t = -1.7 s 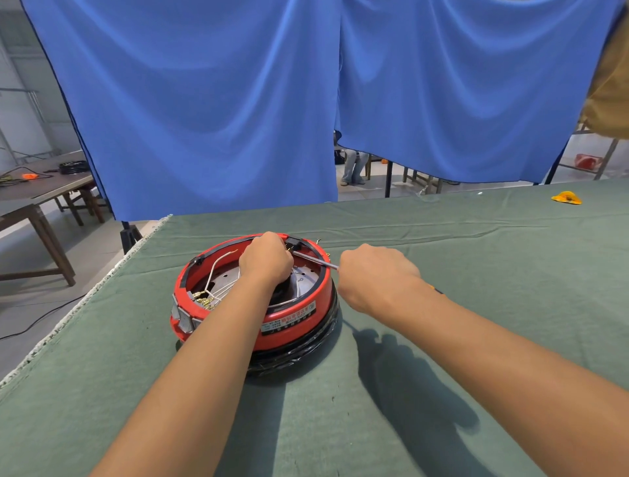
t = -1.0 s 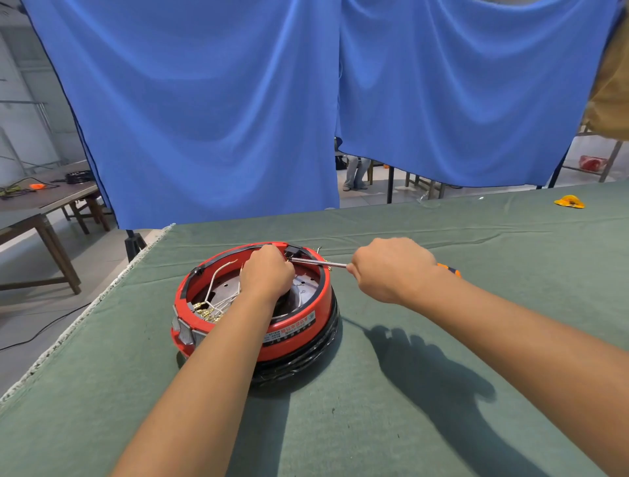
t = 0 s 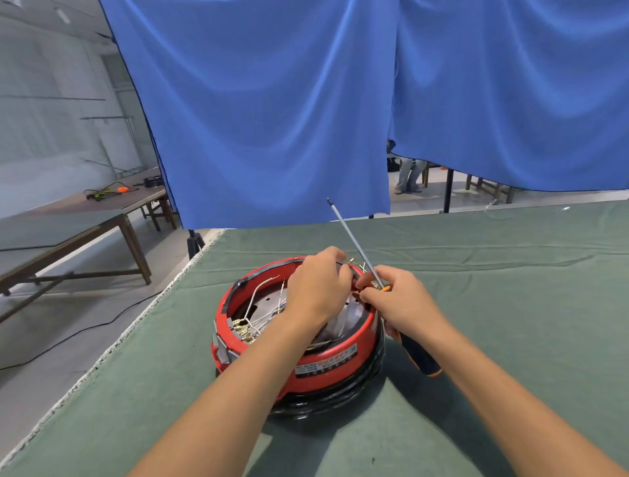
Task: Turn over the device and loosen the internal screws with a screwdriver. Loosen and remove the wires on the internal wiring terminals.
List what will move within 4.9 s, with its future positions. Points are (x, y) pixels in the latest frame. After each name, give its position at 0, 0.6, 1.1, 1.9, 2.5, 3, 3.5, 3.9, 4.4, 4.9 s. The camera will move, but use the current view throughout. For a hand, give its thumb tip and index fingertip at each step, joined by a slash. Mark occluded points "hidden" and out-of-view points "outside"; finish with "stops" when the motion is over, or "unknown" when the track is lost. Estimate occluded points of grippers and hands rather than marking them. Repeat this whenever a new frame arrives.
round red and black appliance base: (298, 334) (318, 351) (327, 354) (334, 373) (331, 373) stops
screwdriver with black and orange handle: (382, 287) (403, 307) (408, 265) (433, 302) (461, 255) (464, 252) (473, 232) (468, 226) (466, 230) (455, 231)
left hand: (341, 261)/(344, 255) (279, 311)/(238, 300) (271, 323)/(260, 307) (341, 289)/(362, 265) (352, 278)/(349, 271) (346, 276)/(348, 273) (349, 291)/(354, 301) (358, 283)/(363, 286) (361, 285)/(363, 294) (360, 282)/(359, 288)
right hand: (367, 293)/(362, 291) (383, 316)/(381, 318) (391, 277)/(395, 283) (397, 309)/(411, 316) (458, 243)/(442, 241) (430, 224)/(439, 260) (456, 211)/(434, 245) (446, 197)/(439, 239) (447, 208)/(440, 243) (438, 209)/(436, 244)

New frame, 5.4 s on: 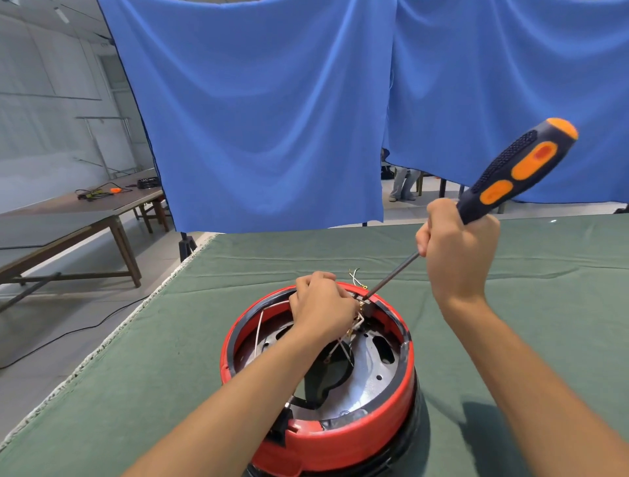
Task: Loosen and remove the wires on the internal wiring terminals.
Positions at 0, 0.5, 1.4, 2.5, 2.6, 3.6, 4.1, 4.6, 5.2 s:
screwdriver with black and orange handle: (449, 224) (438, 233) (446, 224) (427, 216) (407, 226) (409, 209) (436, 218) (401, 212) (423, 236)
right hand: (432, 210)/(432, 241) (419, 215)/(437, 244) (426, 211)/(437, 237) (407, 204)/(423, 229) (387, 207)/(410, 229) (392, 196)/(402, 223) (424, 203)/(431, 207) (379, 196)/(395, 224) (415, 222)/(422, 224)

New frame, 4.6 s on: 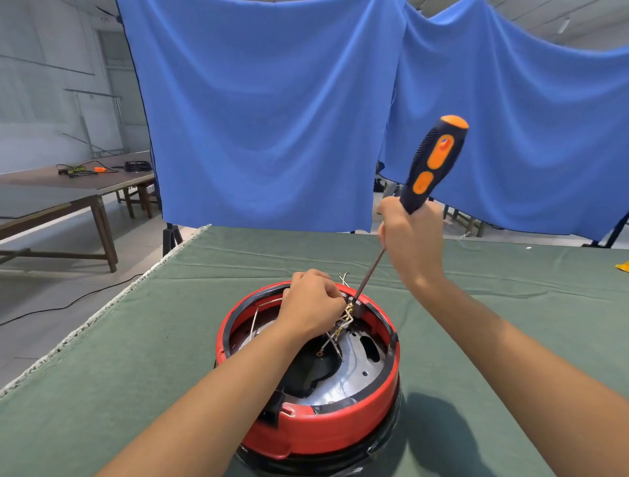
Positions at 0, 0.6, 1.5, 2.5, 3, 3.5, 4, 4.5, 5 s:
screwdriver with black and orange handle: (401, 220) (415, 247) (416, 220) (434, 229) (394, 238) (430, 216) (438, 228) (435, 235) (426, 252)
left hand: (335, 297)/(345, 305) (334, 298)/(344, 307) (344, 302)/(348, 310) stops
right hand: (383, 204)/(394, 232) (409, 232)/(416, 235) (401, 207)/(405, 230) (424, 212)/(433, 221) (385, 225)/(394, 236) (413, 202)/(429, 215) (428, 210)/(437, 222) (427, 219)/(432, 225) (418, 239)/(427, 242)

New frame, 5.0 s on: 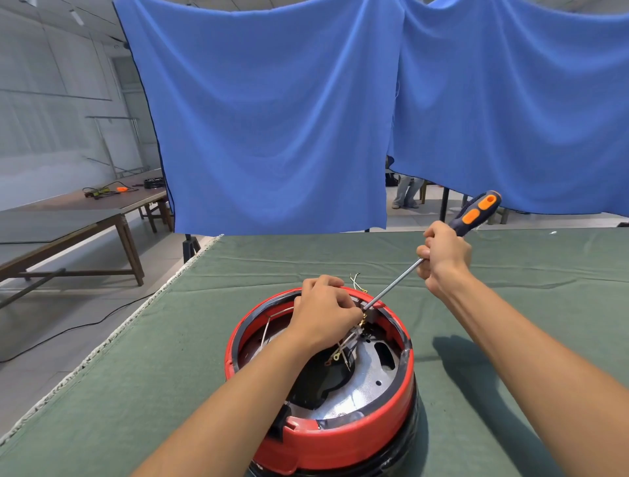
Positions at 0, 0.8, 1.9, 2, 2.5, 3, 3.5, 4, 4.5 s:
round red and black appliance base: (320, 384) (318, 383) (315, 383) (315, 383) (315, 382) (314, 381) (325, 398) (330, 395) (331, 397)
screwdriver with black and orange handle: (434, 248) (458, 246) (472, 267) (475, 270) (475, 271) (474, 268) (459, 248) (463, 247) (443, 228)
left hand: (355, 309)/(359, 318) (355, 310)/(360, 318) (345, 301)/(346, 306) (360, 307)/(353, 306) (359, 313)/(358, 318) (344, 298)/(344, 304) (365, 311)/(365, 321) (357, 310)/(365, 318) (358, 310)/(364, 318)
right hand: (425, 235)/(435, 238) (448, 225)/(461, 241) (463, 249)/(471, 271) (465, 250)/(473, 272) (465, 251)/(472, 272) (463, 246)/(469, 272) (444, 231)/(427, 270) (456, 227)/(437, 261) (431, 207)/(421, 250)

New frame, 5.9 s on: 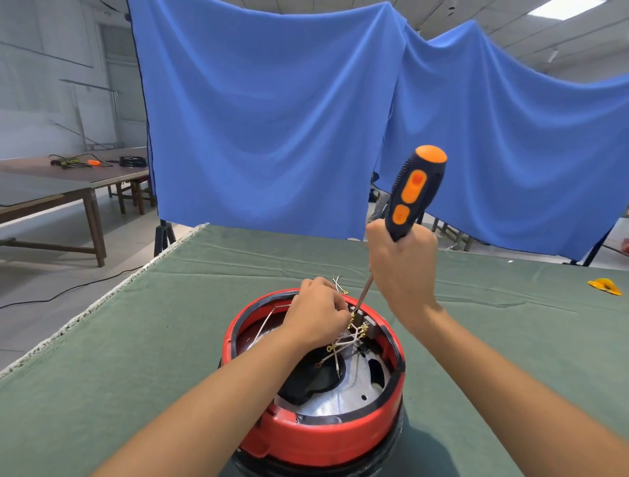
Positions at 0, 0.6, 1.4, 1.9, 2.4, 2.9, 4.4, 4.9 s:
screwdriver with black and orange handle: (388, 249) (422, 234) (371, 253) (400, 231) (431, 237) (397, 251) (419, 231) (410, 252)
right hand: (374, 226)/(391, 253) (418, 211)/(415, 226) (355, 234)/(379, 252) (385, 213)/(396, 240) (425, 219)/(424, 231) (384, 230)/(401, 255) (406, 212)/(418, 232) (394, 234)/(407, 261)

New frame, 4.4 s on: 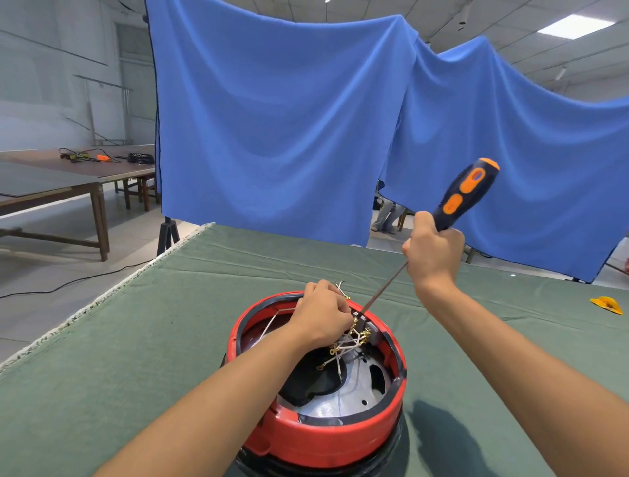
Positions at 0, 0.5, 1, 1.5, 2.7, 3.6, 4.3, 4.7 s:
screwdriver with black and orange handle: (426, 240) (416, 260) (391, 262) (420, 234) (415, 235) (407, 232) (438, 253) (382, 252)
right hand: (414, 222)/(424, 241) (402, 242)/(414, 269) (375, 244)/(395, 266) (410, 215)/(419, 231) (399, 219)/(409, 237) (391, 214)/(398, 236) (426, 237)/(433, 257) (364, 237)/(389, 257)

